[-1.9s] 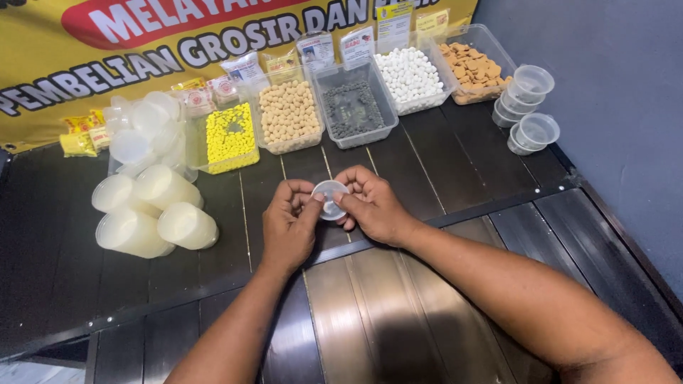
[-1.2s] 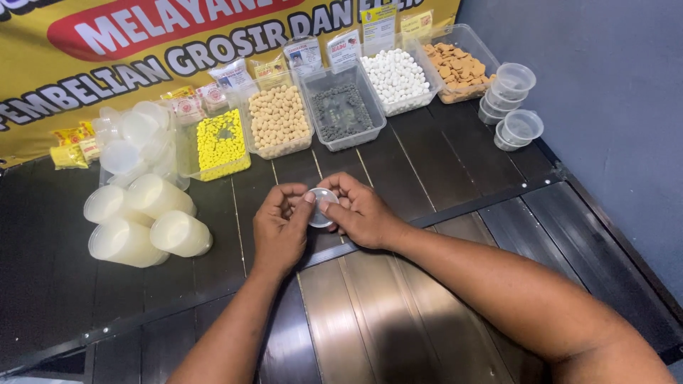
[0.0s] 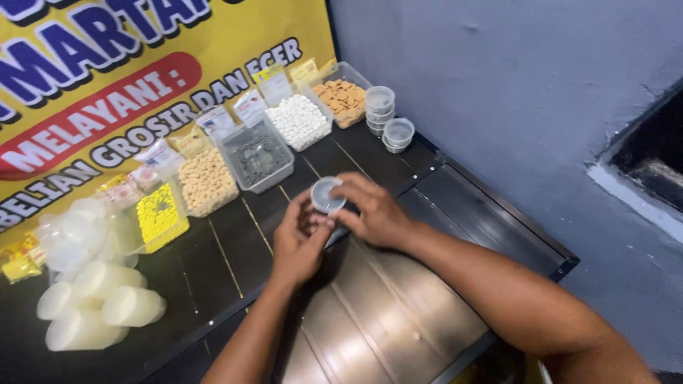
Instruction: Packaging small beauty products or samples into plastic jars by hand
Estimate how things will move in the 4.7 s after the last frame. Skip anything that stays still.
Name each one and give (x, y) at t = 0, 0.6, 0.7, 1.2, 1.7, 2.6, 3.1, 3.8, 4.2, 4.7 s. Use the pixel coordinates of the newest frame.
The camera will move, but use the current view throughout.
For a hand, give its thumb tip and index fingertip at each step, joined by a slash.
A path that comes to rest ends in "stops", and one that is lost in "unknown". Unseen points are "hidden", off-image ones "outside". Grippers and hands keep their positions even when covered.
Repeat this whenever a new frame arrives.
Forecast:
small clear plastic jar with lid: (328, 195) (403, 120) (400, 122) stops
small clear plastic jar: (124, 305) (124, 305) (124, 305) (124, 305) (124, 305) (124, 305) (151, 280) (171, 260) (212, 272) (224, 263)
left hand: (333, 221)/(315, 191) (395, 162)/(373, 128) (396, 163)/(374, 127) (395, 167)/(379, 128) (389, 183)/(365, 143) (176, 306)/(159, 301) (181, 299)/(156, 293) (241, 268)/(198, 257) (237, 280)/(218, 250) (242, 274)/(222, 249)
right hand: (333, 214)/(330, 195) (398, 132)/(409, 119) (395, 133)/(407, 119) (392, 140)/(400, 121) (387, 146)/(407, 111) (139, 327)/(131, 311) (205, 261)/(204, 271) (177, 273)/(193, 269) (206, 286)/(233, 283) (216, 253)/(224, 250)

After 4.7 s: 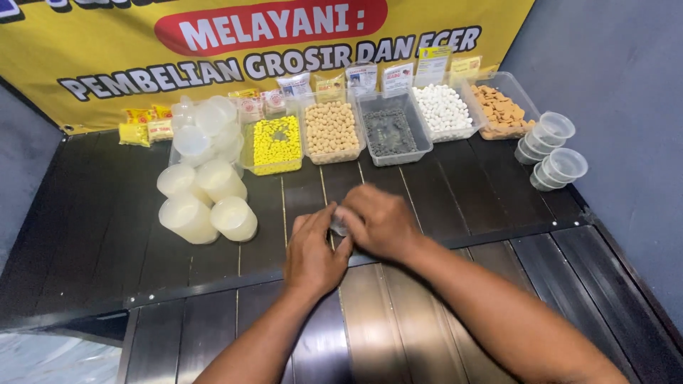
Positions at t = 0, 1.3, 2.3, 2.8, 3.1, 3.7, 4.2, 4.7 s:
right hand: (338, 211)/(344, 211) (381, 133)/(393, 126) (376, 155)/(369, 138) (376, 152)/(373, 152) (378, 151)/(378, 149) (350, 217)/(347, 215) (352, 187)/(350, 185) (383, 154)/(385, 137)

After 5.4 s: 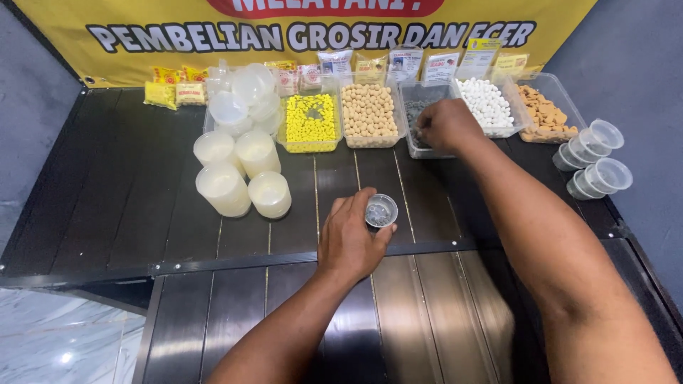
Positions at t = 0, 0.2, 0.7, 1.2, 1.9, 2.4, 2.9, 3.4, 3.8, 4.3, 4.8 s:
round clear plastic lid: hidden hidden hidden hidden (259, 107) (289, 125) (392, 193) (403, 214) (399, 210) stops
left hand: (390, 233)/(374, 193) (389, 233)/(373, 193) (388, 233)/(376, 197) (388, 233)/(373, 205) (393, 239)/(372, 205) (388, 233)/(370, 203) (377, 206)/(375, 192) (390, 211)/(397, 199) (386, 210)/(378, 203) (388, 210)/(388, 202) (388, 207)/(389, 202)
right hand: (423, 133)/(420, 127) (424, 128)/(422, 120) (381, 211)/(378, 207) (361, 180)/(362, 174) (262, 109)/(259, 104) (293, 132)/(298, 129) (397, 215)/(397, 216) (412, 212)/(406, 198) (417, 207)/(412, 196) (416, 205)/(406, 202) (408, 203)/(399, 201)

